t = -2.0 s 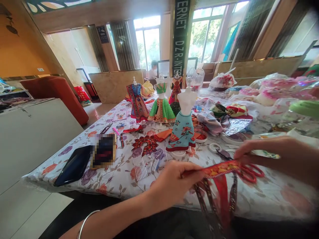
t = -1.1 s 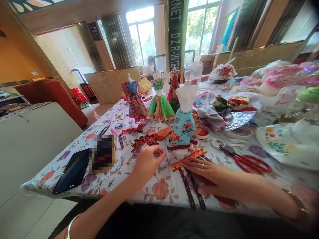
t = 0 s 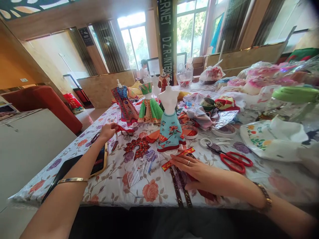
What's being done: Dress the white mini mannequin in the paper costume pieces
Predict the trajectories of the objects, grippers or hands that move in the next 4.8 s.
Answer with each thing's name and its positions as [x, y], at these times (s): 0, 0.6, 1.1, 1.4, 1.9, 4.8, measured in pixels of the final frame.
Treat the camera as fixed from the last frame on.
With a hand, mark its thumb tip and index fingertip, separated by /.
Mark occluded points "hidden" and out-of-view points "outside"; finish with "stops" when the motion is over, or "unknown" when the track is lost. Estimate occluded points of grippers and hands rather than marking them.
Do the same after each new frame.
red band with brown straps: [123, 130] [120, 128] [121, 131] [119, 133] [123, 140] hidden
small white paper strip: hidden hidden [127, 140] [127, 142] [136, 150] [232, 109]
left hand: [122, 128]/[120, 129] [122, 122]/[120, 117] [122, 129]/[125, 123] [122, 136]/[124, 126] [125, 142]/[126, 132] unknown
right hand: [187, 187]/[170, 161] [184, 185]/[169, 160] [160, 165]/[153, 149] [129, 148]/[128, 147] [138, 152]/[145, 158] [232, 114]/[232, 114]

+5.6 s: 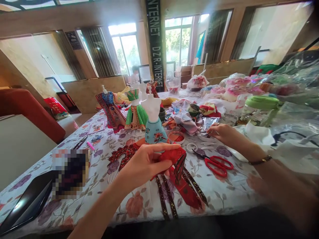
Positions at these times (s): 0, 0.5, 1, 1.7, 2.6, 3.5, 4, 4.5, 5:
red band with brown straps: [173, 159] [172, 150] [158, 127] [152, 113] [151, 115] [152, 114] [151, 114] stops
left hand: [174, 163]/[180, 147] [164, 159]/[184, 142] [147, 129]/[146, 116] [140, 111]/[138, 111] [142, 110]/[140, 111] [148, 112]/[144, 106] [147, 111]/[147, 105] [151, 113]/[150, 106] [150, 114]/[150, 108]

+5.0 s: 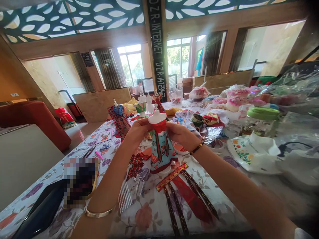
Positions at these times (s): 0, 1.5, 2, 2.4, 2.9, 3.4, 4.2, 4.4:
red band with brown straps: [159, 127] [161, 130] [162, 130] [161, 130] [162, 128] [160, 125] [168, 125] [171, 125]
white mini mannequin with light blue skirt: [161, 142] [159, 147] [159, 147] [159, 149] [160, 149] [160, 145] [171, 145] [173, 145]
left hand: [160, 125]/[160, 120] [157, 125]/[157, 124] [157, 125]/[158, 125] [160, 123]/[160, 123] [163, 122]/[160, 123] [157, 120]/[155, 122] [168, 122]/[167, 123] [172, 125]/[171, 122]
right hand: [156, 122]/[153, 121] [166, 123]/[165, 124] [164, 125]/[166, 128] [163, 122]/[165, 125] [163, 121]/[165, 122] [171, 118]/[170, 119] [169, 127]/[166, 117] [173, 125]/[168, 117]

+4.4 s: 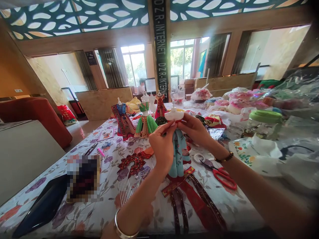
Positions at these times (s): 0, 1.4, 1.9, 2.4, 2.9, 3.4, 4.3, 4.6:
left hand: [176, 124]/[175, 121] [175, 125]/[167, 116] [176, 125]/[170, 113] [176, 125]/[173, 115] [177, 126]/[173, 117] [174, 128]/[172, 116] [177, 129]/[172, 119] [178, 132]/[174, 117]
right hand: [177, 124]/[172, 116] [177, 127]/[176, 109] [178, 126]/[177, 123] [180, 124]/[181, 125] [178, 123]/[179, 125] [177, 122]/[178, 123] stops

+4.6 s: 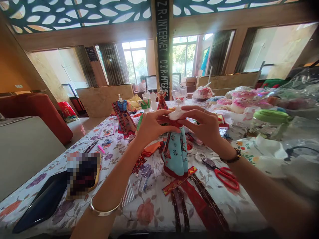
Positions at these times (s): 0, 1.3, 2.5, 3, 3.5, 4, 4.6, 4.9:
red band with brown straps: [173, 123] [172, 121] [170, 119] [168, 117] [165, 117] [166, 118] stops
white mini mannequin with light blue skirt: [175, 142] [178, 140] [176, 136] [172, 134] stops
left hand: [180, 130]/[177, 114] [180, 121]/[174, 116] [177, 121]/[172, 115] [171, 117]/[166, 109] [166, 117]/[163, 109] [168, 119]/[165, 110] [168, 119]/[166, 110] [169, 121]/[167, 110]
right hand: [180, 121]/[180, 119] [183, 120]/[182, 118] [178, 120]/[179, 113] [175, 115]/[178, 108] [172, 116]/[175, 109] stops

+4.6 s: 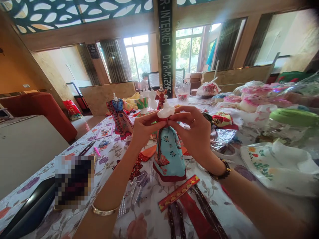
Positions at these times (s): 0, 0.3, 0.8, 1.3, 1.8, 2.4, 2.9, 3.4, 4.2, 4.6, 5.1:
red band with brown straps: [164, 122] [164, 123] [163, 123] [164, 125] [164, 129] [163, 130] [143, 135] [123, 153] [112, 168] [112, 170] [113, 171]
white mini mannequin with light blue skirt: [168, 141] [168, 141] [167, 142] [168, 143] [167, 146] [169, 148] [170, 144] [169, 140] [172, 131] [169, 133] [164, 138]
left hand: [165, 123]/[162, 112] [165, 126]/[163, 112] [167, 129]/[164, 112] [166, 130]/[164, 113] [165, 129]/[162, 115] [161, 127]/[159, 124] [143, 132]/[140, 130] [121, 149]/[119, 146] [112, 164]/[114, 156] [113, 165]/[114, 156] [112, 169]/[115, 157]
right hand: [170, 123]/[175, 111] [169, 122]/[174, 112] [168, 122]/[172, 115] [172, 121]/[169, 123] [177, 124]/[177, 123] [165, 148]/[173, 127] [166, 156]/[168, 151] [166, 149]/[170, 148] [168, 140]/[173, 141] [165, 141]/[170, 141] [162, 147]/[164, 144]

